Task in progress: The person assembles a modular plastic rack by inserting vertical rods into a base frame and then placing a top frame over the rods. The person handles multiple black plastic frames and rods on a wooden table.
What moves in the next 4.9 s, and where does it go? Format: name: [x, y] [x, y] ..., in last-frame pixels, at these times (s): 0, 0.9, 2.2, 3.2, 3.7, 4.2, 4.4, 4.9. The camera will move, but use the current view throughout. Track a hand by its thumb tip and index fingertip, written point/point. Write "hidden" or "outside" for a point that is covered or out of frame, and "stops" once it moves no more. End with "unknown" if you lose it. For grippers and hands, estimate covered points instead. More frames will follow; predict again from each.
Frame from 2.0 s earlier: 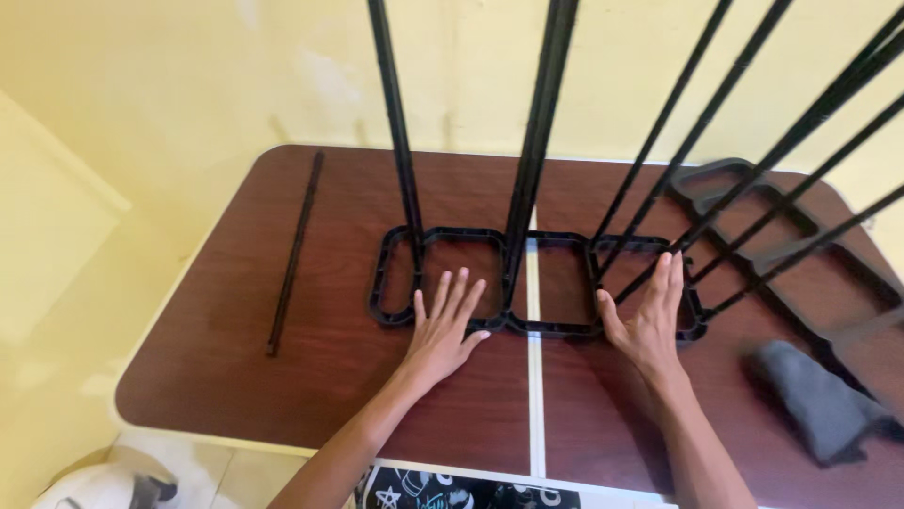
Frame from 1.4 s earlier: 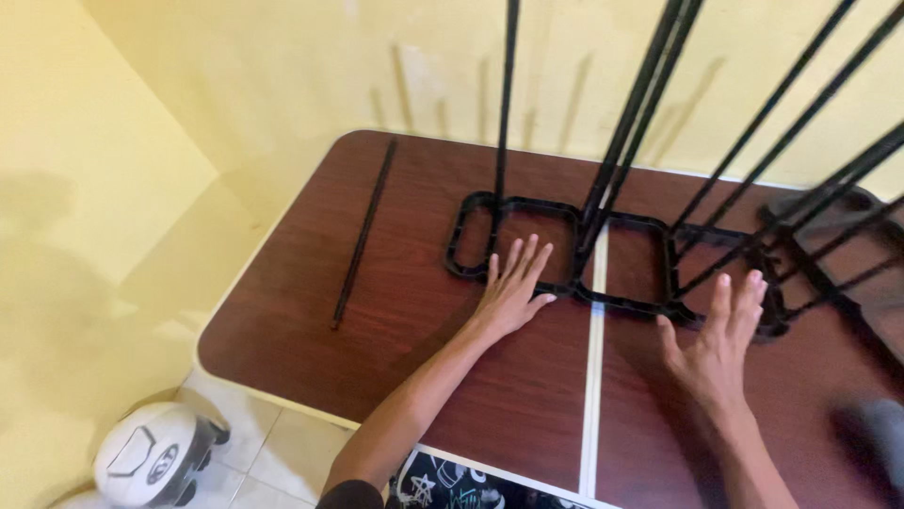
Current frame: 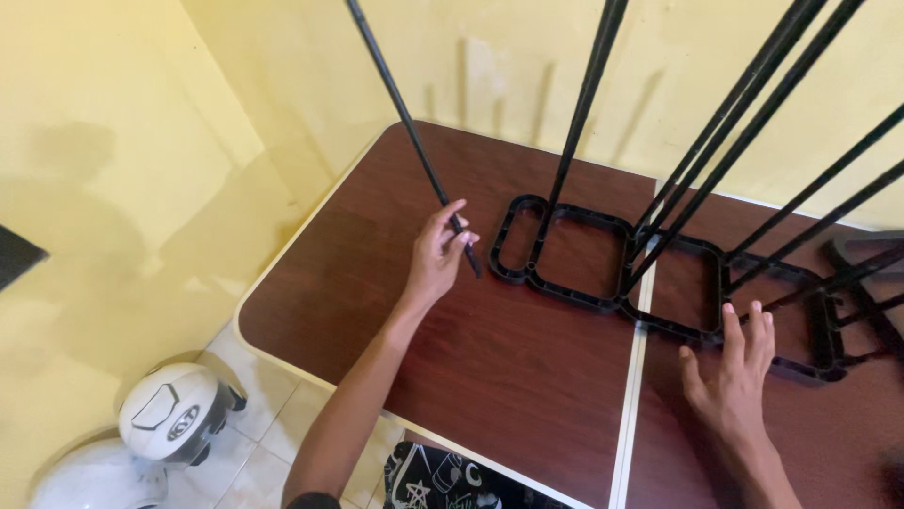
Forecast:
black plastic rack frame with rods: [661, 287] [661, 287] [667, 271] [673, 273] [680, 276] [668, 273] [665, 275] [653, 271]
black rod: [410, 127] [543, 108] [576, 86] [577, 125] [577, 131] [585, 100] stops
black rod: [833, 280] [833, 280] [833, 280] [833, 280] [833, 280] [833, 280] [833, 280] outside
left hand: [467, 234]/[464, 198] [540, 233]/[552, 203] [558, 251]/[566, 211] [559, 228]/[552, 222] [561, 230]/[552, 226] [641, 320]/[649, 277] [687, 343]/[704, 303] [691, 345]/[705, 304]
right hand: [686, 353]/[729, 308] [671, 352]/[706, 307] [778, 332]/[850, 303] [748, 330]/[777, 305] [747, 333]/[781, 310] [730, 334]/[790, 298] [722, 342]/[774, 303] [725, 318]/[734, 308]

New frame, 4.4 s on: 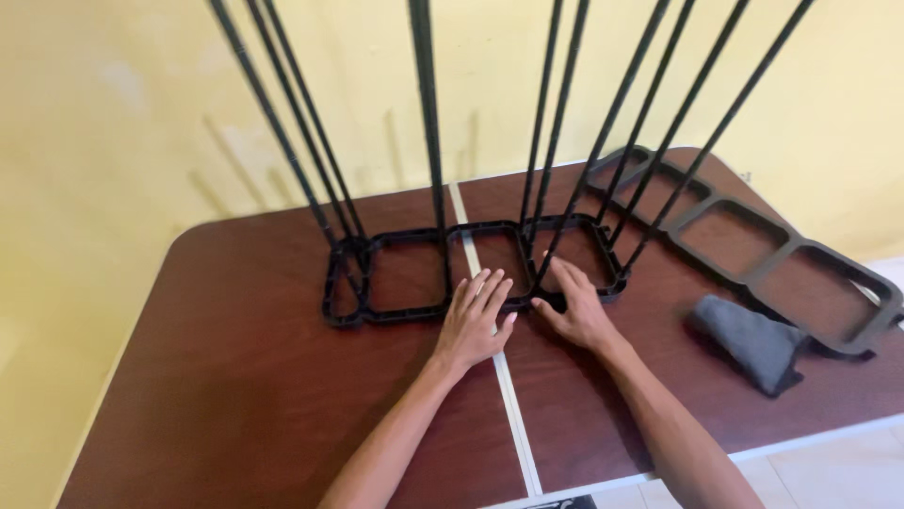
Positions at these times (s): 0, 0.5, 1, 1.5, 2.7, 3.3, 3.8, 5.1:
black plastic rack frame with rods: [475, 269] [467, 269] [463, 271] [464, 268] [462, 266] [463, 267] [461, 260] [459, 258]
black rod: [600, 141] [587, 147] [581, 153] [552, 156] [572, 159] [560, 167] stops
black rod: [713, 139] [713, 139] [713, 139] [713, 139] [713, 139] [713, 139] [685, 165] [675, 166]
left hand: [513, 315]/[508, 277] [518, 315]/[512, 277] [520, 315]/[511, 276] [519, 314]/[502, 270] [518, 314]/[502, 271] [507, 307]/[503, 275] [500, 304]/[493, 267] [502, 303]/[494, 267]
right hand: [534, 301]/[549, 254] [528, 281]/[531, 270] [525, 281]/[526, 274] [528, 281]/[521, 263] [524, 280]/[527, 269] [609, 250]/[620, 244] [613, 280]/[608, 261] [606, 263]/[612, 257]

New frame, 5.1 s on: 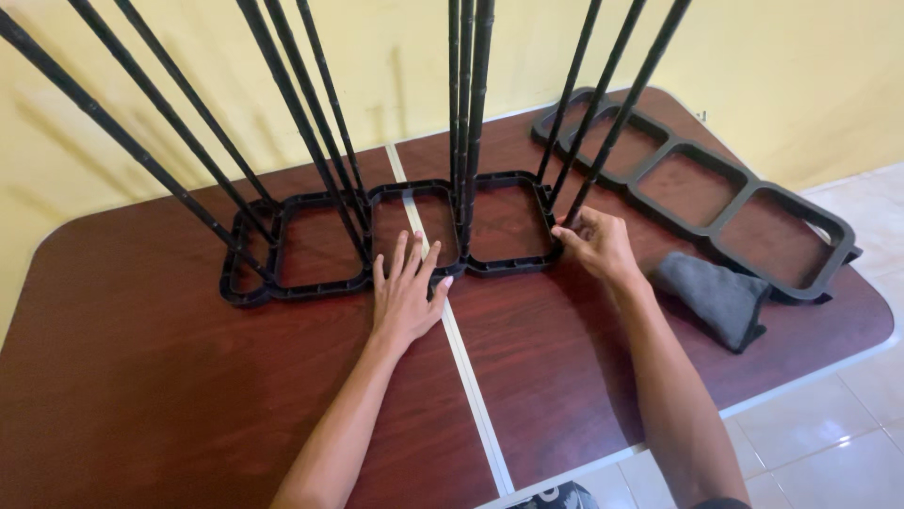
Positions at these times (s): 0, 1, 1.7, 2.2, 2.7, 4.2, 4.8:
black plastic rack frame with rods: [398, 235] [399, 238] [394, 237] [394, 235] [392, 237] [392, 240] [408, 255]
black rod: [623, 116] [622, 119] [625, 121] [616, 114] [611, 116] [611, 121] [610, 138]
left hand: [448, 281]/[437, 243] [447, 281]/[434, 243] [445, 281]/[433, 244] [446, 279]/[434, 242] [446, 278]/[434, 242] [445, 279]/[435, 245] [476, 297]/[456, 254]
right hand: [557, 229]/[563, 222] [564, 219]/[565, 204] [561, 240]/[554, 226] [550, 229]/[559, 222] [548, 229]/[567, 232] [544, 237]/[556, 224] [559, 220]/[566, 211]

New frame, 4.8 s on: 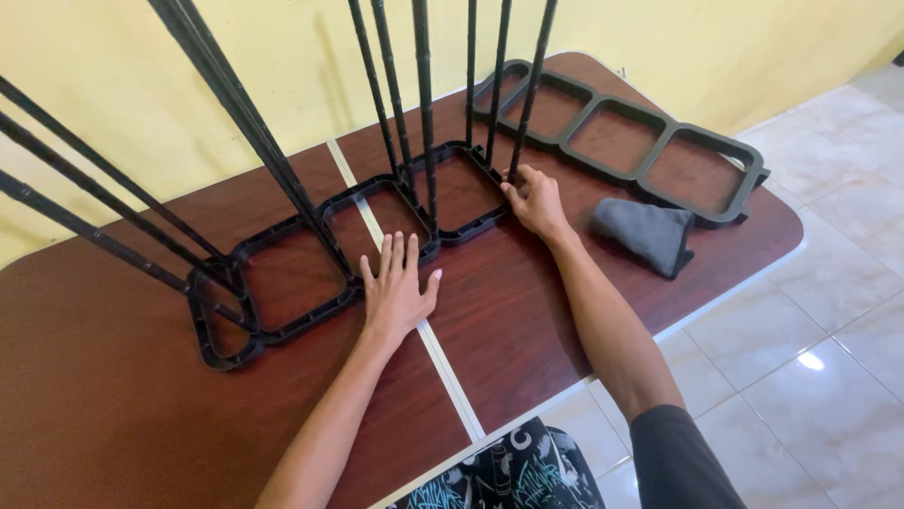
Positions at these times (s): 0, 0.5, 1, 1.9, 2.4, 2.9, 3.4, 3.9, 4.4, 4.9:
black plastic rack frame with rods: [360, 243] [361, 234] [360, 235] [332, 243] stops
black rod: [531, 92] [534, 93] [531, 91] [209, 167] stops
black rod: [254, 139] [254, 139] [254, 139] [254, 139] [240, 119] [246, 110] [240, 122] [247, 126] [252, 126] [252, 132]
left hand: [435, 271]/[408, 233] [436, 270]/[411, 232] [432, 275]/[410, 234] [315, 328]/[281, 286] [315, 331]/[274, 287] [315, 333]/[278, 288] stops
right hand: [503, 183]/[509, 172] [505, 182]/[509, 174] [502, 183]/[511, 171] [389, 251]/[384, 237] [298, 272]/[294, 261] [306, 276]/[322, 268] [312, 277]/[298, 267] [309, 278]/[304, 271] [313, 280]/[310, 271] [313, 281]/[313, 271]

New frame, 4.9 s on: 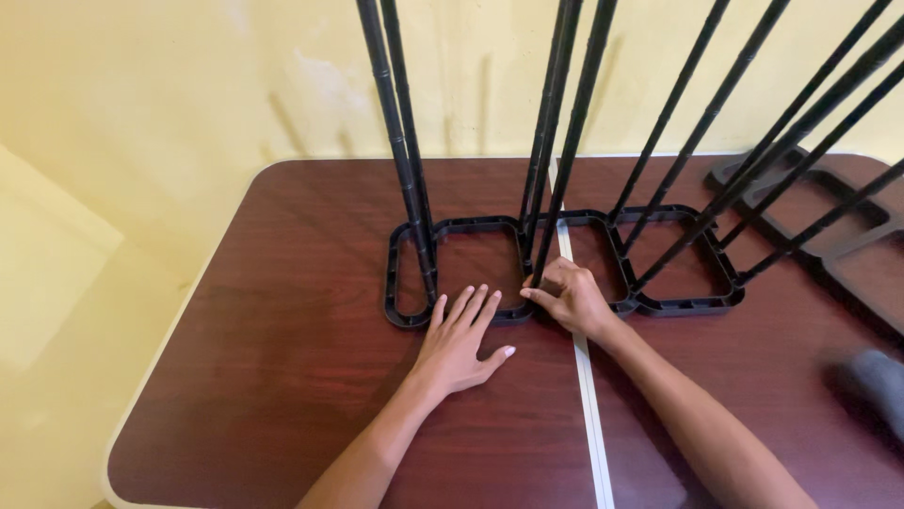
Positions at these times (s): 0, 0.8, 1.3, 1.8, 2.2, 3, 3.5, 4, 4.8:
black rod: [400, 148] [400, 148] [400, 148] [433, 162] [472, 158] [507, 162] [506, 164] [500, 166] [490, 172]
black rod: [571, 146] [564, 147] [564, 146] [591, 148] [624, 152] stops
left hand: [511, 351]/[494, 290] [514, 352]/[494, 288] [514, 353]/[493, 290] [456, 308]/[455, 304] [441, 305]/[417, 262] [464, 329]/[438, 277] [455, 324]/[439, 277] [454, 324]/[439, 279] [468, 336]/[437, 277]
right hand: [527, 295]/[529, 285] [528, 291]/[529, 278] [527, 290]/[530, 282] [545, 285]/[548, 262] [567, 258]/[598, 225] [476, 327]/[467, 313] [479, 328]/[474, 316] [479, 330]/[483, 319] [475, 332]/[482, 319]

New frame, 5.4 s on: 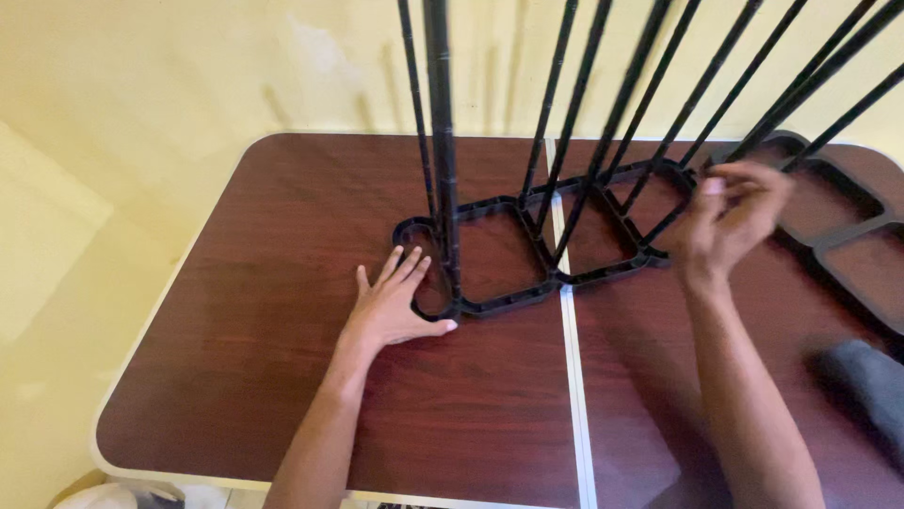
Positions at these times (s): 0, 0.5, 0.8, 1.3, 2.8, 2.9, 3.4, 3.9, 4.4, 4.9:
black plastic rack frame with rods: [568, 238] [527, 227] stops
black rod: [770, 120] [770, 120] [770, 120] [770, 120] [770, 120] [770, 120] [729, 114] [746, 113] [721, 111] [755, 91]
left hand: [449, 334]/[422, 257] [372, 267]/[355, 238] [453, 289]/[445, 250] [481, 324]/[467, 261] stops
right hand: [721, 177]/[725, 178] [638, 203]/[641, 184] [596, 216]/[594, 194] [597, 216]/[600, 207] [597, 215]/[602, 206] [603, 211]/[604, 204] [641, 190]/[633, 166] [640, 185]/[632, 167] [629, 176]/[643, 166] [630, 167]/[649, 160]

